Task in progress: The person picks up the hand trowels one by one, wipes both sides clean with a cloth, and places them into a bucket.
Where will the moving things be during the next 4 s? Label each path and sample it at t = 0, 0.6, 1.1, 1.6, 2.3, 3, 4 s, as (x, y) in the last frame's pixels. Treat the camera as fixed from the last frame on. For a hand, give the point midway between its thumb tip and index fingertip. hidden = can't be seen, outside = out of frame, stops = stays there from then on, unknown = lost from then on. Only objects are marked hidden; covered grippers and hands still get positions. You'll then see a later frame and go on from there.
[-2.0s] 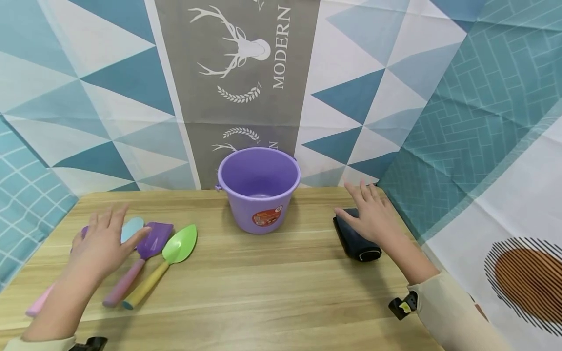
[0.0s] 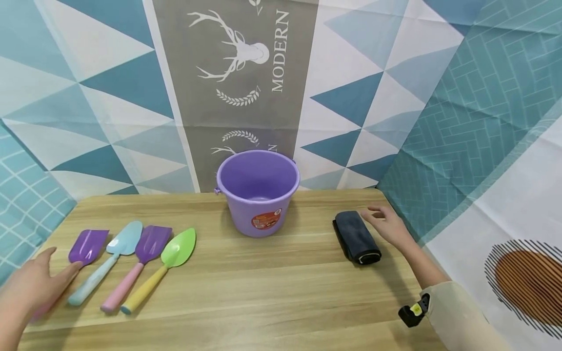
left hand: (53, 256) (43, 267) (47, 273) (53, 272) (57, 276) stops
right hand: (363, 210) (366, 216) (363, 222) (362, 226) (357, 227) (355, 228) (345, 231)

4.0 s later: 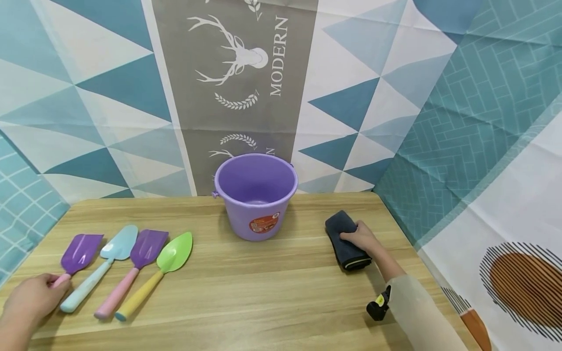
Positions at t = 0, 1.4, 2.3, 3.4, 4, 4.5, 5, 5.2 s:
purple trowel with pink handle: (70, 272) (65, 270) (85, 261) (114, 257) (133, 257) (142, 260) (153, 261) (157, 262)
dark gray folded cloth: (348, 241) (346, 242) (349, 239) (345, 235) (343, 234) (338, 235) (332, 237) (329, 237)
left hand: (52, 281) (44, 280) (65, 270) (95, 265) (113, 267) (127, 270) (135, 274) (140, 277)
right hand: (342, 234) (338, 228) (342, 223) (336, 220) (332, 220) (327, 221) (319, 225) (316, 227)

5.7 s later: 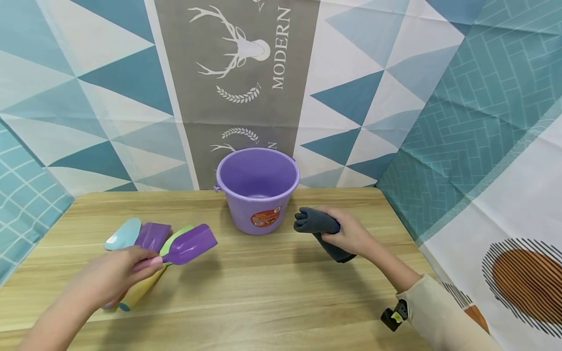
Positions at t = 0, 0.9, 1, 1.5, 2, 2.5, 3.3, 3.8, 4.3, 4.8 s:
purple trowel with pink handle: (170, 256) (185, 258) (188, 259) (198, 260) (207, 259) (215, 259) (227, 261) (233, 261) (236, 260) (237, 258)
dark gray folded cloth: (325, 232) (315, 233) (313, 233) (308, 233) (302, 232) (295, 231) (282, 236) (271, 242) (273, 250) (274, 251)
left hand: (154, 271) (169, 270) (171, 269) (182, 268) (191, 267) (199, 266) (210, 268) (217, 269) stops
right hand: (312, 224) (302, 227) (301, 227) (297, 228) (291, 228) (284, 230) (271, 235) (259, 246) (253, 258) (252, 254)

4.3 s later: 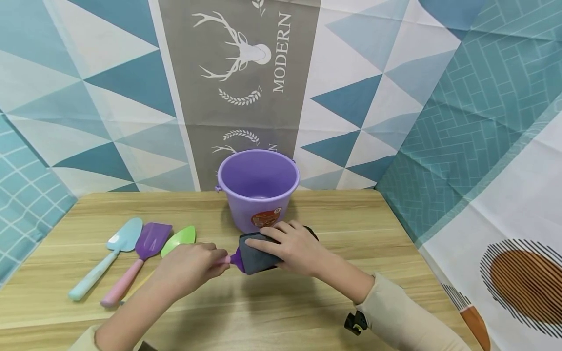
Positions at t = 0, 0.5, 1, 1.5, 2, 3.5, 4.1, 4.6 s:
dark gray folded cloth: (273, 249) (274, 250) (281, 248) (288, 241) (275, 251) (281, 244) (289, 238) (275, 252)
right hand: (253, 257) (252, 253) (259, 248) (268, 242) (253, 250) (256, 240) (268, 236) (252, 250)

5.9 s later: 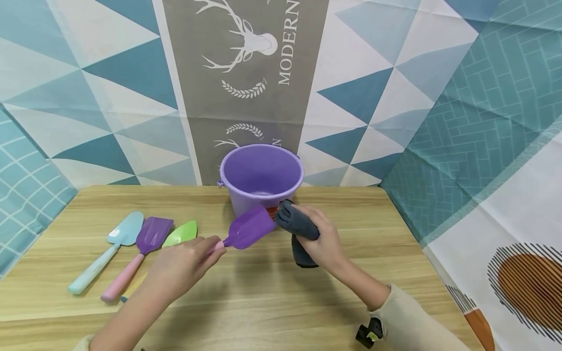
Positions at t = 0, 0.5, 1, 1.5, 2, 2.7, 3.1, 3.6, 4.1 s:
purple trowel with pink handle: (229, 241) (237, 237) (243, 237) (254, 238) (257, 236) (255, 237) (258, 237) (253, 238) (258, 241)
dark gray folded cloth: (299, 231) (294, 229) (292, 227) (301, 221) (288, 235) (301, 222) (293, 229) (293, 233) (291, 239)
left hand: (215, 252) (223, 249) (230, 251) (241, 249) (245, 252) (243, 250) (245, 252) (240, 252) (244, 256)
right hand: (289, 221) (283, 221) (282, 216) (296, 214) (277, 234) (297, 217) (284, 225) stops

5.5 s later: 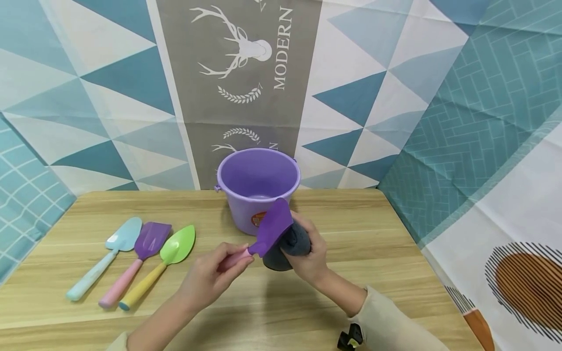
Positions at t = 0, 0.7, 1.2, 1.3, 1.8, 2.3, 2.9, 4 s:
purple trowel with pink handle: (256, 249) (253, 256) (254, 253) (255, 252) (250, 246) (240, 237) (230, 226) (227, 209)
dark gray folded cloth: (287, 243) (299, 230) (287, 246) (285, 249) (278, 253) stops
left hand: (242, 261) (239, 267) (240, 266) (241, 266) (238, 259) (226, 250) (211, 241) (203, 228)
right hand: (280, 230) (291, 221) (274, 237) (273, 242) (267, 247) (270, 246) (271, 250) (271, 253)

